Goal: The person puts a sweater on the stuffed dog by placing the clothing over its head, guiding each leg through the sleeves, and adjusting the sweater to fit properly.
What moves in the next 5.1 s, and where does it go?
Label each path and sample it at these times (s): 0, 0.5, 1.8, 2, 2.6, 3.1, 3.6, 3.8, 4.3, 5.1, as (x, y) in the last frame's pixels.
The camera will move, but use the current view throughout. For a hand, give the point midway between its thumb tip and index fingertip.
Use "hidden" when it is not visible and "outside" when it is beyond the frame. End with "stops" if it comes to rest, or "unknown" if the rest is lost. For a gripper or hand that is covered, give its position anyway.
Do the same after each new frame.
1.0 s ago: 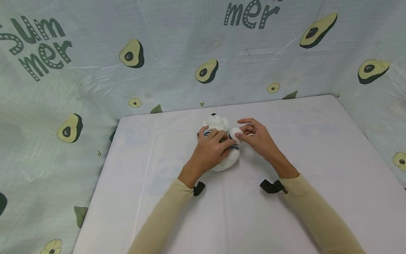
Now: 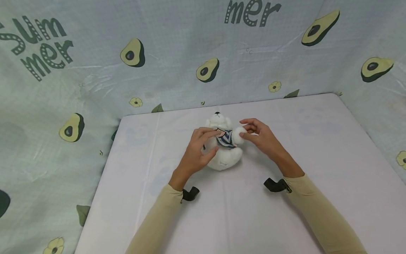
blue and white striped sweater: (225, 138) (222, 138) (217, 137) (218, 137) (215, 138) (215, 139) (216, 138) (216, 137) (215, 140) (212, 140)
left hand: (217, 140) (207, 138) (205, 141) (206, 141) (205, 141) (204, 141) (208, 140) (207, 139) (208, 139) (199, 139)
right hand: (237, 128) (234, 127) (214, 138) (215, 137) (213, 133) (215, 134) (216, 132) (215, 133) (211, 137) (217, 143)

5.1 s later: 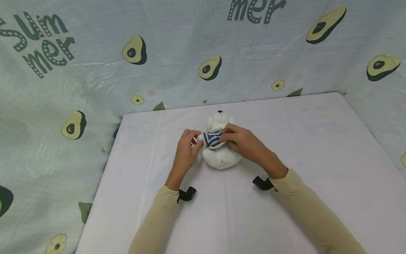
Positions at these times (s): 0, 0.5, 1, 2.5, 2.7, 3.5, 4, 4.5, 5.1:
white stuffed dog: (221, 141) (223, 141) (217, 141) (219, 141) (220, 141) (220, 142) (217, 146) (221, 150) (222, 151)
blue and white striped sweater: (214, 139) (218, 139) (213, 141) (219, 139) (220, 140) (220, 139) (215, 146) (221, 150) (221, 148)
left hand: (201, 138) (208, 136) (200, 139) (201, 141) (199, 142) (198, 141) (206, 138) (206, 142) (208, 142)
right hand: (219, 142) (216, 138) (212, 137) (229, 148) (234, 148) (234, 128) (222, 138) (229, 142) (228, 144)

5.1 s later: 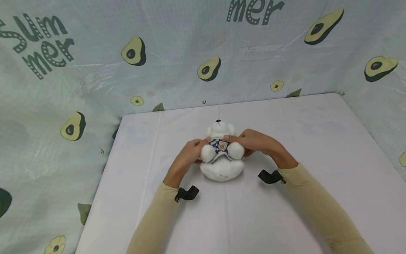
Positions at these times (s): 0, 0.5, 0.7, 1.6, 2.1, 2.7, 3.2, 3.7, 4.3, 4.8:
white stuffed dog: (221, 151) (221, 138) (221, 136) (220, 146) (219, 150) (218, 150) (215, 147) stops
blue and white striped sweater: (220, 148) (222, 147) (221, 148) (221, 161) (228, 162) (233, 159) (229, 146) stops
left hand: (208, 142) (208, 137) (208, 136) (208, 149) (207, 151) (205, 151) (202, 143) (201, 142) (208, 161) (219, 159)
right hand: (228, 144) (226, 137) (225, 137) (227, 147) (228, 148) (230, 141) (232, 136) (230, 134) stops

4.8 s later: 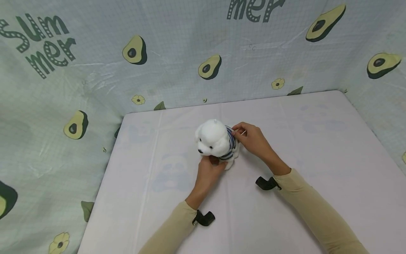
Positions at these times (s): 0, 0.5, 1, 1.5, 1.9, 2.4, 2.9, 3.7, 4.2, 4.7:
left hand: (220, 157) (212, 155) (217, 157) (215, 158) (215, 158) (215, 156) (216, 159) (202, 156) (206, 142) (209, 146)
right hand: (229, 131) (231, 133) (233, 130) (227, 129) (234, 129) (235, 137) (240, 141) (235, 139) (227, 145) (229, 142)

